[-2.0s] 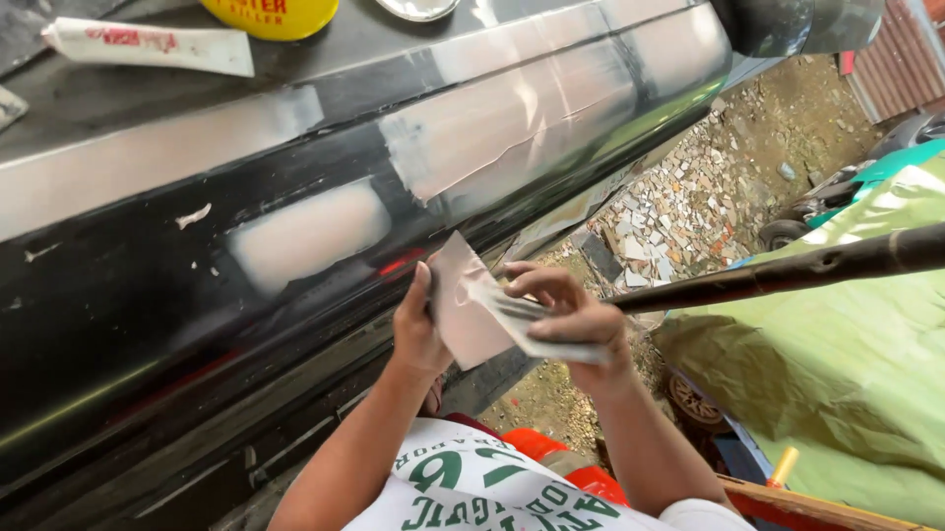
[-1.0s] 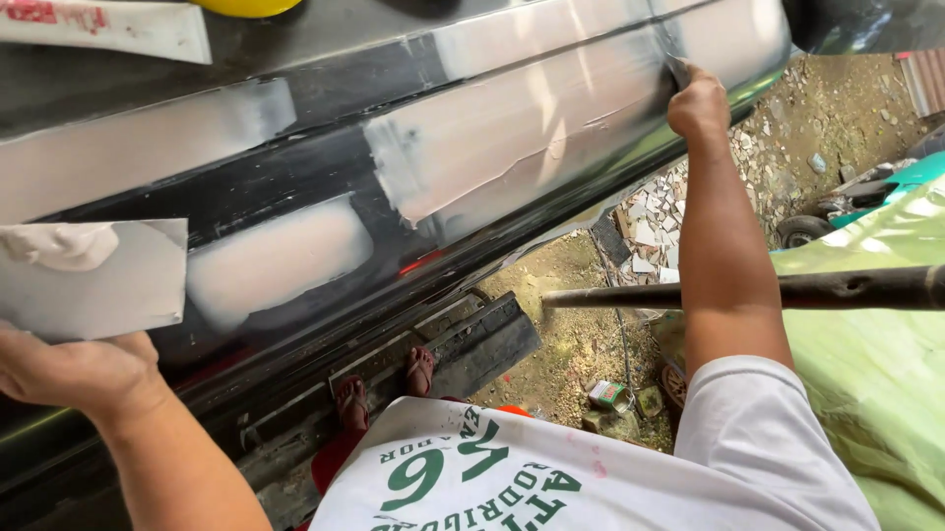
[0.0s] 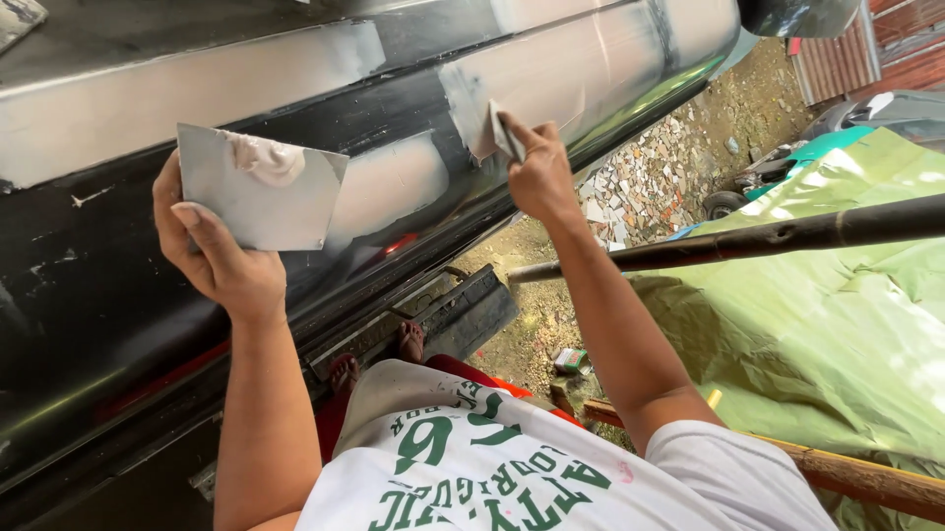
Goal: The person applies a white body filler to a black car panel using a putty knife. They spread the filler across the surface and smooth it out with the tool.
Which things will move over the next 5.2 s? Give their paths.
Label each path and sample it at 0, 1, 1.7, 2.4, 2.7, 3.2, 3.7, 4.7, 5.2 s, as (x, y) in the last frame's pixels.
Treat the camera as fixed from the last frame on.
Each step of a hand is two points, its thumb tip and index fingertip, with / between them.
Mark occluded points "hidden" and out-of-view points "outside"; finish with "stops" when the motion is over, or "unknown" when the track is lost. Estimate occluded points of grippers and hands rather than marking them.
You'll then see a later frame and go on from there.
wide metal putty scraper: (258, 189) (558, 252) (242, 192) (241, 183) (247, 183) (469, 308) (503, 278) (347, 368) (469, 351)
black-handled metal putty knife: (505, 133) (632, 265) (672, 53) (561, 120) (497, 163) (612, 314) (576, 238) (485, 211) (574, 349)
left hand: (181, 212)/(201, 158) (518, 227)/(548, 203) (177, 199)/(183, 170) (206, 198)/(163, 191) (214, 192)/(166, 189) (414, 265)/(450, 264) (459, 255)/(475, 230) (336, 375)/(294, 367) (413, 333)/(439, 319)
right hand: (518, 163)/(508, 116) (632, 283)/(620, 259) (681, 83)/(676, 47) (571, 152)/(567, 103) (507, 200)/(505, 141) (610, 322)/(606, 312) (594, 251)/(585, 237) (497, 228)/(499, 193) (567, 354)/(552, 338)

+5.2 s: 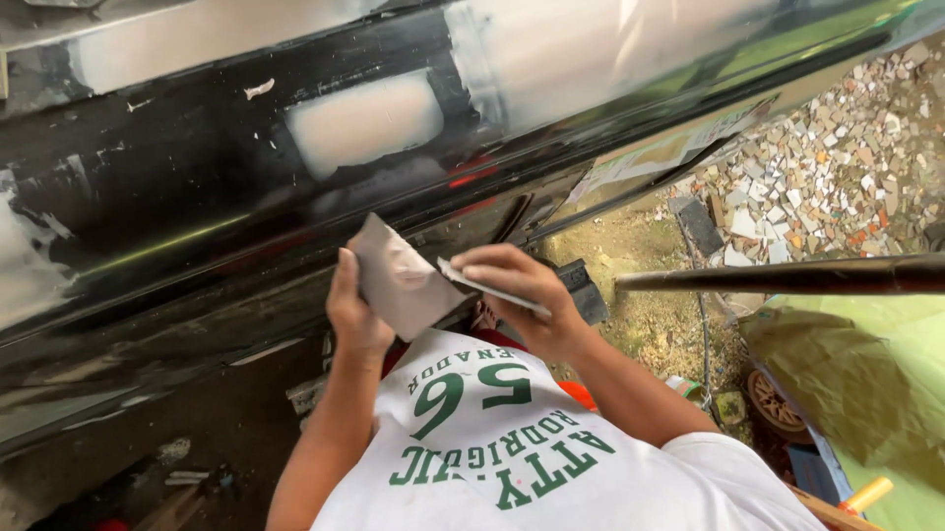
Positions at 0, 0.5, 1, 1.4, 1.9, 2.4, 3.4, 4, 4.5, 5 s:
wide metal putty scraper: (399, 277) (497, 236) (443, 275) (374, 283) (254, 263) (98, 221) (189, 173) (85, 157) (80, 162) (67, 160)
black-handled metal putty knife: (490, 288) (527, 201) (522, 280) (476, 219) (317, 282) (412, 230) (394, 123) (408, 108) (401, 78) (336, 111)
left hand: (339, 244)/(368, 238) (515, 320)/(515, 250) (419, 275)/(427, 231) (309, 318)/(306, 263) (231, 297)/(211, 242) (1, 224)/(16, 171) (98, 204)/(77, 180) (19, 164)/(28, 114) (9, 152)/(60, 108) outside/(59, 103)
right hand: (485, 293)/(460, 269) (525, 221)/(509, 223) (581, 308)/(520, 292) (492, 242)/(487, 248) (365, 284)/(288, 288) (414, 248)/(423, 218) (433, 150)/(389, 108) (423, 147)/(401, 83) (410, 116)/(413, 58) (330, 133)/(353, 93)

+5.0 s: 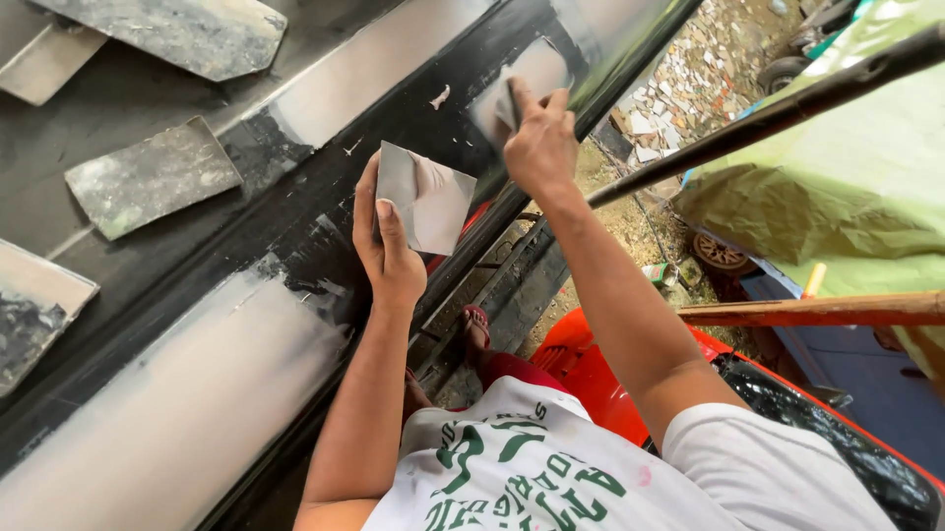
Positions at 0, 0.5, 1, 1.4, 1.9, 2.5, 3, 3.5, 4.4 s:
wide metal putty scraper: (424, 199) (421, 198) (405, 196) (402, 197) (406, 196) (398, 199) (501, 284) (541, 264) (446, 373)
black-handled metal putty knife: (509, 100) (560, 56) (493, 112) (555, 82) (548, 56) (470, 130) (661, 293) (634, 264) (576, 90)
left hand: (379, 206)/(380, 156) (379, 205)/(378, 156) (350, 206)/(352, 160) (349, 208)/(347, 161) (355, 208)/(354, 163) (346, 213)/(344, 163) (461, 248)/(473, 228) (511, 283)/(500, 264) (379, 381)/(406, 354)
right hand: (513, 121)/(518, 80) (580, 81)/(567, 35) (510, 146)/(503, 88) (567, 123)/(548, 62) (570, 92)/(553, 39) (481, 170)/(472, 107) (659, 298)/(683, 284) (638, 276)/(612, 246) (587, 121)/(583, 69)

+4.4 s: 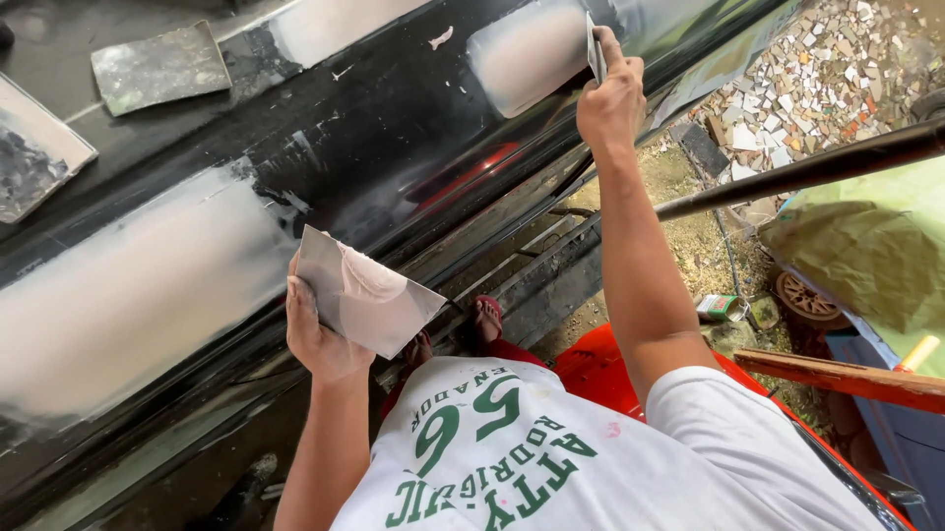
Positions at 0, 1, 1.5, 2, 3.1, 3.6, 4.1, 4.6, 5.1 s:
wide metal putty scraper: (362, 292) (397, 285) (510, 273) (480, 300) (455, 252) (390, 358) (380, 337) (468, 239) (438, 97)
black-handled metal putty knife: (595, 49) (499, 272) (547, 237) (550, 278) (573, 266) (537, 145) (486, 288) (576, 276) (677, 155)
left hand: (293, 281)/(323, 261) (384, 314)/(367, 288) (529, 337)/(493, 269) (436, 318)/(451, 288) (419, 282)/(418, 263) (357, 371)/(343, 346) (346, 336)/(344, 317) (433, 261)/(431, 210) (420, 105)/(395, 53)
right hand: (604, 85)/(606, 25) (508, 278)/(494, 278) (544, 241)/(530, 244) (564, 289)/(529, 293) (570, 266)/(532, 259) (561, 165)/(536, 131) (508, 285)/(465, 274) (574, 290)/(542, 276) (683, 164)/(680, 155)

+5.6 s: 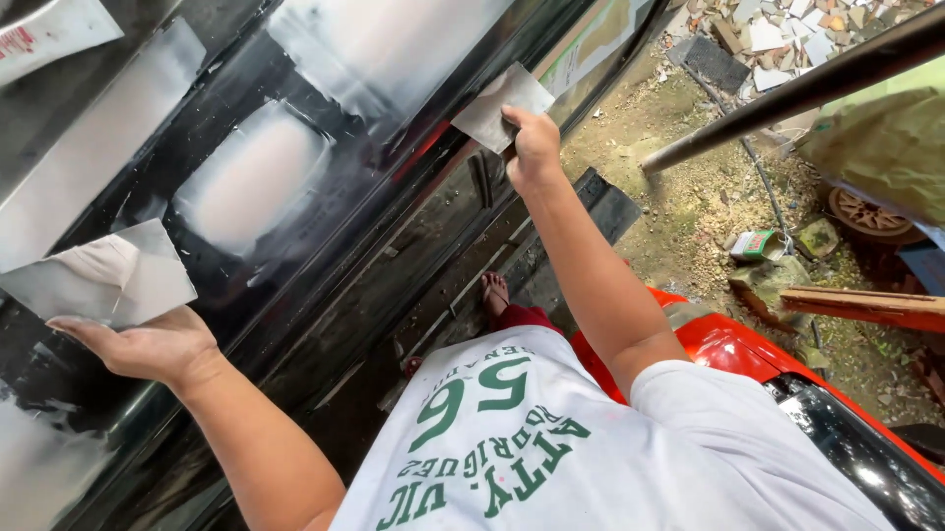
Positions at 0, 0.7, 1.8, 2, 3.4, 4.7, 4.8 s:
wide metal putty scraper: (106, 274) (102, 280) (107, 280) (107, 280) (409, 233) (369, 239) (370, 240)
black-handled metal putty knife: (502, 109) (505, 100) (503, 96) (510, 99) (507, 212) (507, 84) (505, 82)
left hand: (55, 327)/(38, 274) (56, 331)/(32, 288) (59, 330)/(37, 291) (58, 330)/(35, 288) (356, 239)/(364, 205) (308, 242)/(331, 213) (308, 244)/(330, 212)
right hand: (507, 109)/(510, 107) (507, 94)/(505, 95) (501, 90)/(505, 97) (511, 94)/(512, 97) (534, 206)/(492, 195) (504, 108)/(492, 82) (504, 100)/(490, 78)

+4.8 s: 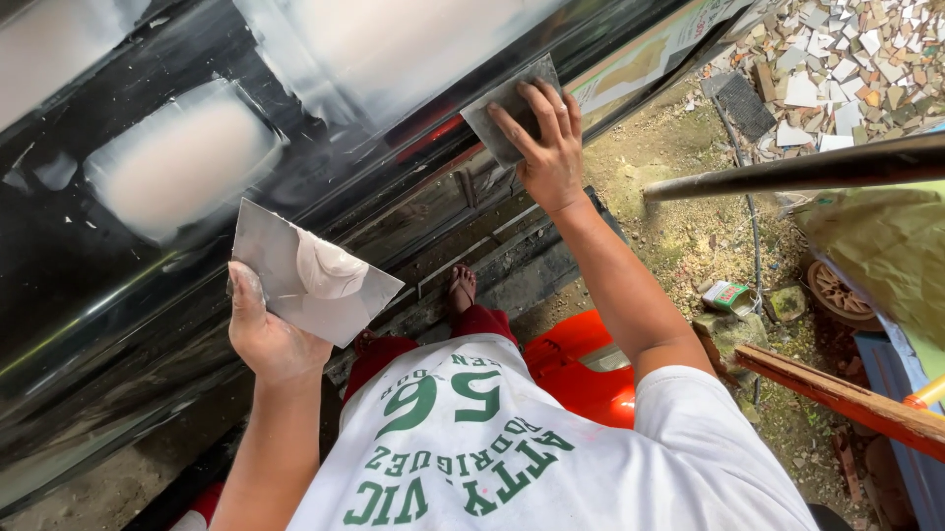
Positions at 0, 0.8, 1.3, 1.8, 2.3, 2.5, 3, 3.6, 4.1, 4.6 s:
wide metal putty scraper: (310, 273) (319, 264) (319, 267) (326, 263) (326, 266) (324, 267) (377, 214) (430, 171) (313, 206) (292, 233)
black-handled metal putty knife: (512, 112) (509, 116) (514, 112) (517, 105) (509, 114) (510, 111) (524, 190) (490, 215) (661, 76) (649, 45)
left hand: (234, 268)/(269, 233) (245, 261)/(275, 229) (244, 263)/(276, 231) (251, 256)/(288, 224) (253, 262)/(286, 230) (251, 265)/(287, 233) (319, 218)/(338, 175) (383, 191)/(392, 139) (315, 232)/(246, 229) (220, 248)/(243, 171)
right hand: (508, 129)/(496, 105) (516, 140)/(495, 113) (506, 132)/(500, 108) (512, 128)/(505, 100) (505, 135)/(493, 110) (518, 133)/(493, 108) (526, 204)/(506, 186) (495, 238)/(465, 225) (677, 73)/(660, 70) (661, 38)/(652, 40)

